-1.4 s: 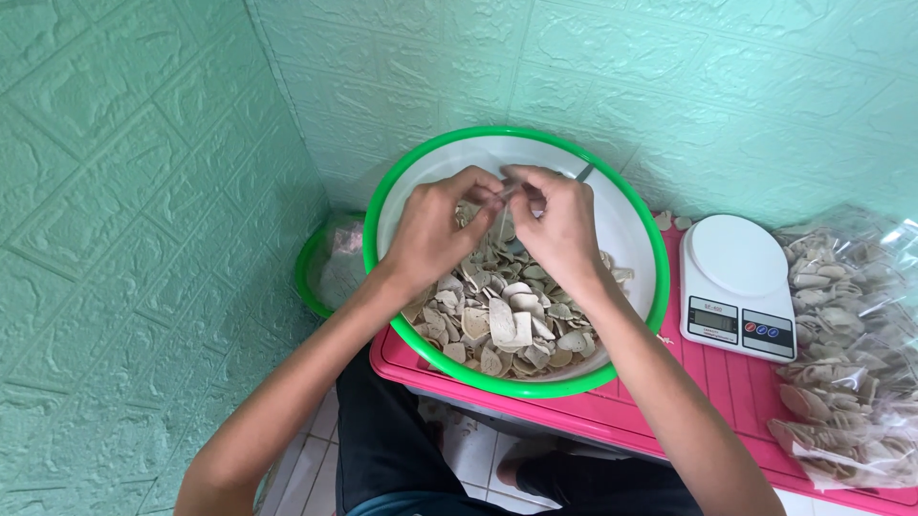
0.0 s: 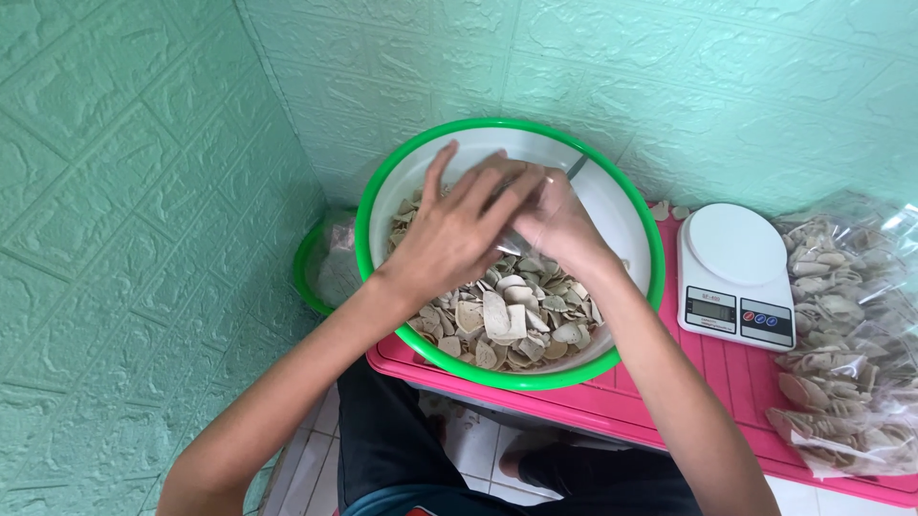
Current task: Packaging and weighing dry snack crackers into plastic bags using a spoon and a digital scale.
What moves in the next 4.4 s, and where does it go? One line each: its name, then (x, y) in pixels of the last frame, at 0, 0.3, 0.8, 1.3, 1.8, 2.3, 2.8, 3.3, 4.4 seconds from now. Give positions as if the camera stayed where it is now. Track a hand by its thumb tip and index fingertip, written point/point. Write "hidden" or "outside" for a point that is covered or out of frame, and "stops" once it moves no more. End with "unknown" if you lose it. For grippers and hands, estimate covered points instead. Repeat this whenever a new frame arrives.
small clear plastic bag: (525, 212) (531, 206) (512, 211) (493, 201) (492, 227) (496, 231) (492, 211) (489, 210) (450, 185)
metal spoon: (574, 171) (574, 171) (574, 171) (574, 171) (574, 171) (574, 171) (545, 198) (534, 170) (514, 192)
left hand: (494, 235)/(537, 167) (480, 234)/(516, 157) (465, 220)/(484, 177) (472, 233)/(482, 184) (475, 246)/(509, 191) (462, 243)/(507, 156) (468, 247)/(481, 159) (467, 251)/(477, 165) (447, 229)/(427, 158)
right hand: (493, 211)/(495, 198) (494, 206)/(499, 200) (504, 189)/(525, 181) (521, 211)/(483, 193) (515, 266)/(461, 209) (511, 262)/(469, 205) (553, 204)/(558, 182) (547, 158)/(541, 151) (519, 184)/(520, 190)

